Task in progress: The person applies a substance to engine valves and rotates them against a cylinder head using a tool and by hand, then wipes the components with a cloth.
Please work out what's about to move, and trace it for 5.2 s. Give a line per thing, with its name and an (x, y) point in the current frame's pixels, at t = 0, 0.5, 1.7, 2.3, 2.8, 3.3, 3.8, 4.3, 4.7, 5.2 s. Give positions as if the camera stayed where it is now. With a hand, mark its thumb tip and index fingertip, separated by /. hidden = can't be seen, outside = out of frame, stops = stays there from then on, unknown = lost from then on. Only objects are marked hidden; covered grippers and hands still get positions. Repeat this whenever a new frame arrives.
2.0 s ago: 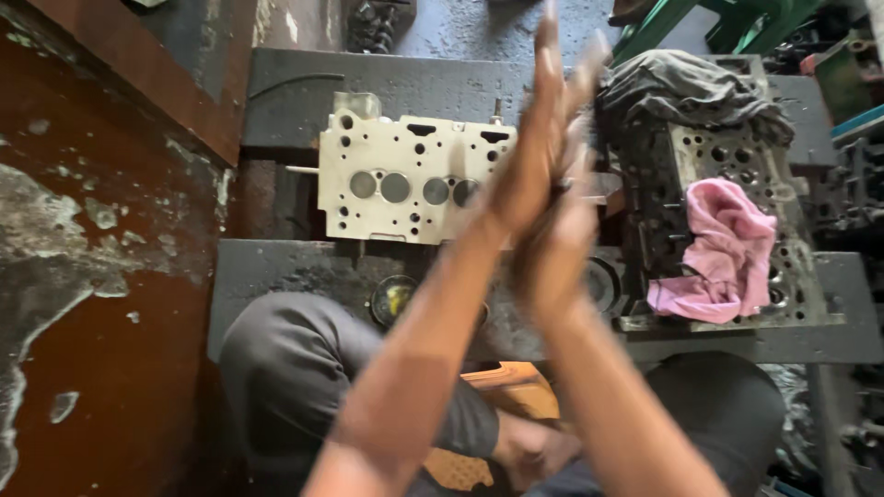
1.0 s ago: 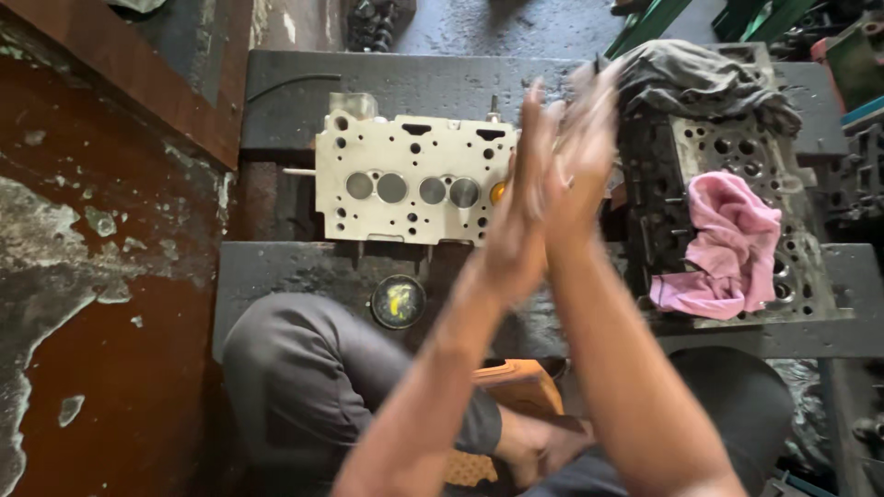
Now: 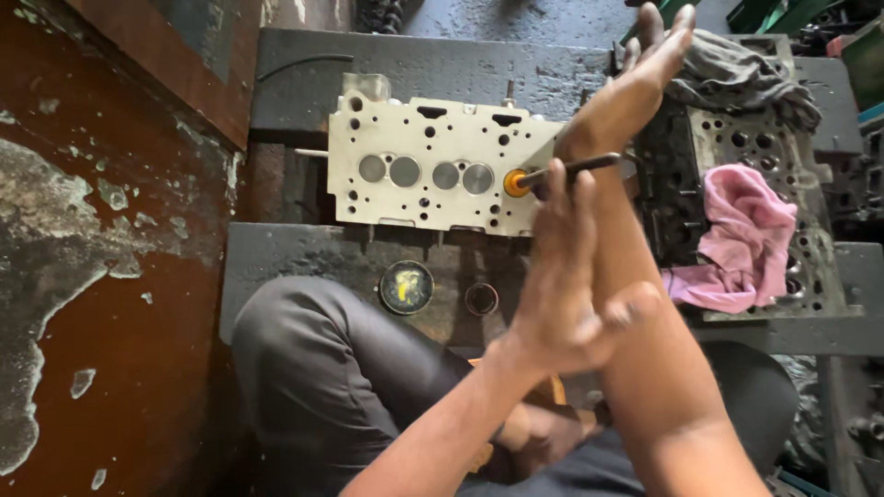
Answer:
valve lapping stick with orange suction cup: (558, 171) (537, 185) (534, 184) (534, 184) (543, 180) (551, 175) (553, 182) (566, 177) (520, 150) (562, 166)
left hand: (651, 301)/(580, 190) outside/(373, 1) (385, 25)/(387, 49) (416, 43)/(412, 44) (572, 207)/(592, 169) (580, 175)/(580, 160) (576, 189)/(566, 173) (583, 184)/(588, 170) (506, 97)/(507, 97) (582, 180)/(569, 167)
right hand: (691, 35)/(688, 4) (653, 131)/(626, 176) (392, 322)/(390, 283) (395, 325)/(395, 284) (404, 323)/(395, 303) (544, 275)/(532, 202) (553, 255)/(535, 184) (548, 257)/(532, 182) (543, 261)/(528, 187) (541, 252)/(535, 184)

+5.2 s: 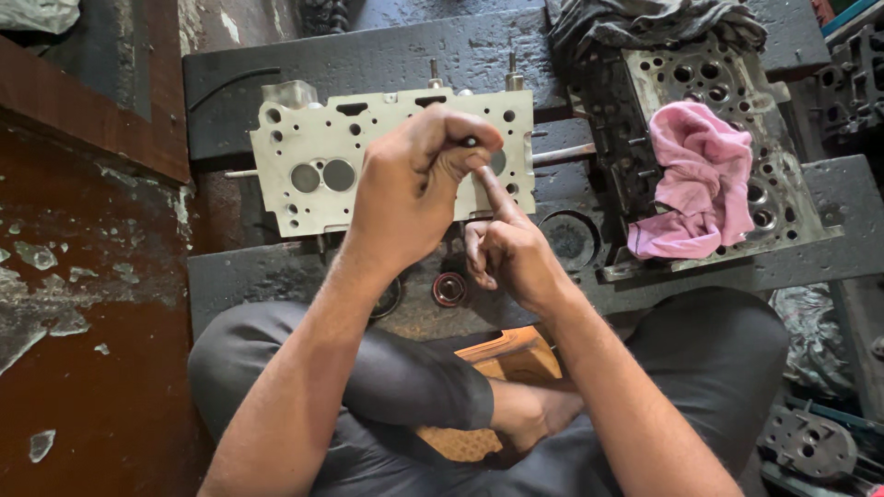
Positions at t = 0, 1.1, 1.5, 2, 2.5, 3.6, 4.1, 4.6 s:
valve lapping stick with orange suction cup: (467, 144) (458, 159) (468, 149) (477, 145) (467, 161) (458, 154) (460, 164) hidden
small round tin of grinding paste: (383, 294) (383, 294) (383, 294) (383, 294) hidden (505, 259) (499, 264) (499, 264)
pink cloth: (696, 182) (696, 182) (696, 182) (696, 182) (696, 182) (696, 182) (682, 179) (672, 181)
left hand: (489, 154)/(475, 143) (465, 137)/(450, 129) (493, 153)/(471, 136) (498, 153)/(480, 140) (507, 164)/(472, 143) (484, 164)/(456, 152) (499, 187)/(443, 160) (455, 60)/outside
right hand: (487, 233)/(477, 164) (513, 218)/(497, 147) (488, 230)/(476, 167) (470, 262)/(453, 222) (380, 323)/(375, 274) (561, 293)/(533, 242) (688, 169)/(698, 167) (448, 152)/(445, 85)

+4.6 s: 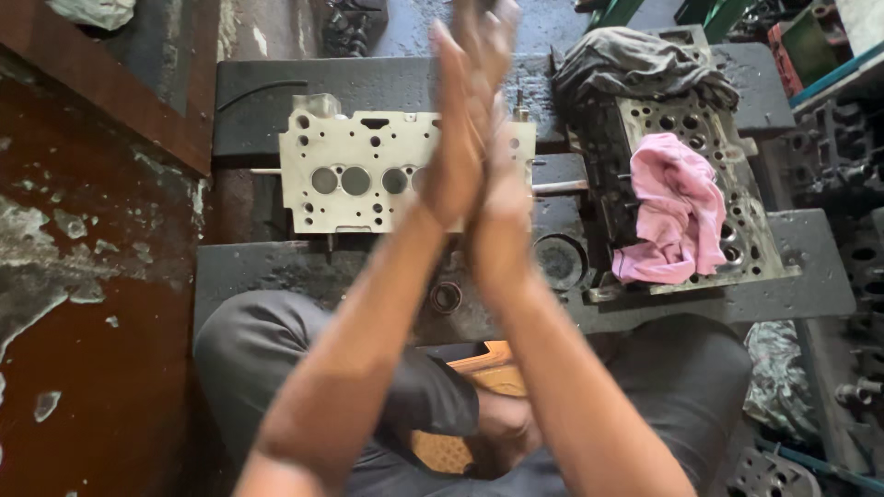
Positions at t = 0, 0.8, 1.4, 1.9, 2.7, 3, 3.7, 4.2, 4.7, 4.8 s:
valve lapping stick with orange suction cup: hidden hidden (505, 164) (466, 176) (485, 162) (503, 172) (482, 183) (508, 169) (519, 163) (512, 151)
left hand: (499, 75)/(507, 9) (474, 60)/outside (578, 254)/(530, 147) (498, 155)/(481, 85) (542, 200)/(489, 100) (562, 239)/(508, 145) (467, 75)/(464, 14) (536, 184)/(498, 94) (565, 229)/(517, 137) (515, 125)/(472, 47)
right hand: (476, 157)/(479, 98) (525, 153)/(525, 105) (590, 45)/outside (527, 107)/(518, 61) (601, 40)/(591, 3) (600, 30)/outside (506, 170)/(482, 127) (567, 73)/(577, 32) (572, 35)/outside (537, 101)/(557, 56)

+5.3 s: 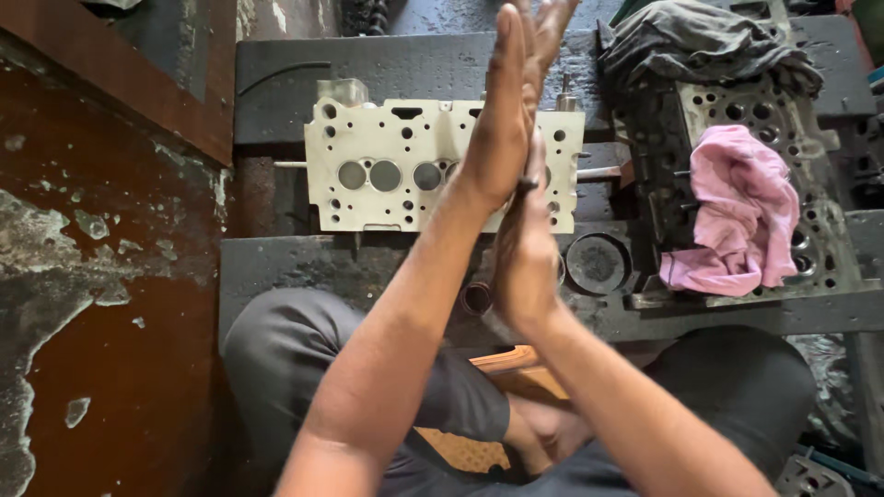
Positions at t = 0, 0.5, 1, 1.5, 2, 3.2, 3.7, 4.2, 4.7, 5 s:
valve lapping stick with orange suction cup: (522, 184) (538, 197) (547, 181) (533, 187) (529, 186) (523, 184) (538, 190) (535, 178) (531, 180) (541, 180)
left hand: (514, 46)/outside (537, 65)/outside (390, 53)/(405, 28) (352, 58)/(367, 49) (396, 68)/(408, 67) (442, 74)/(443, 76) (445, 76)/(446, 78) (447, 71)/(445, 71) (417, 74)/(424, 37) (490, 158)/(481, 102)
right hand: (536, 191)/(534, 139) (551, 183)/(540, 132) (574, 200)/(576, 159) (550, 188)/(542, 185) (566, 179)/(554, 170) (543, 194)/(543, 171) (558, 190)/(561, 183) (570, 201)/(558, 180) (582, 132)/(599, 170) (642, 101)/(592, 144)

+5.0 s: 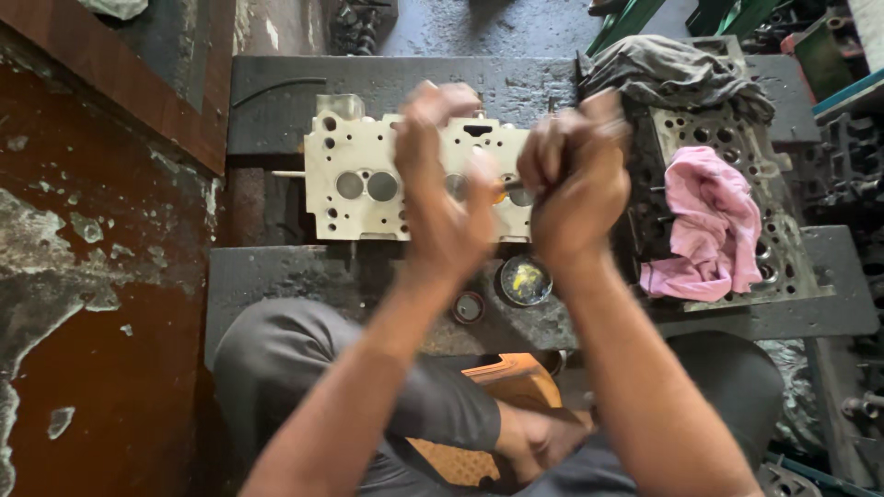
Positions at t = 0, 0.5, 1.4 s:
left hand: (476, 164)/(465, 110) (629, 234)/(577, 117) (515, 32)/outside
right hand: (616, 107)/(571, 148) (624, 80)/(604, 27) (546, 173)/(531, 120)

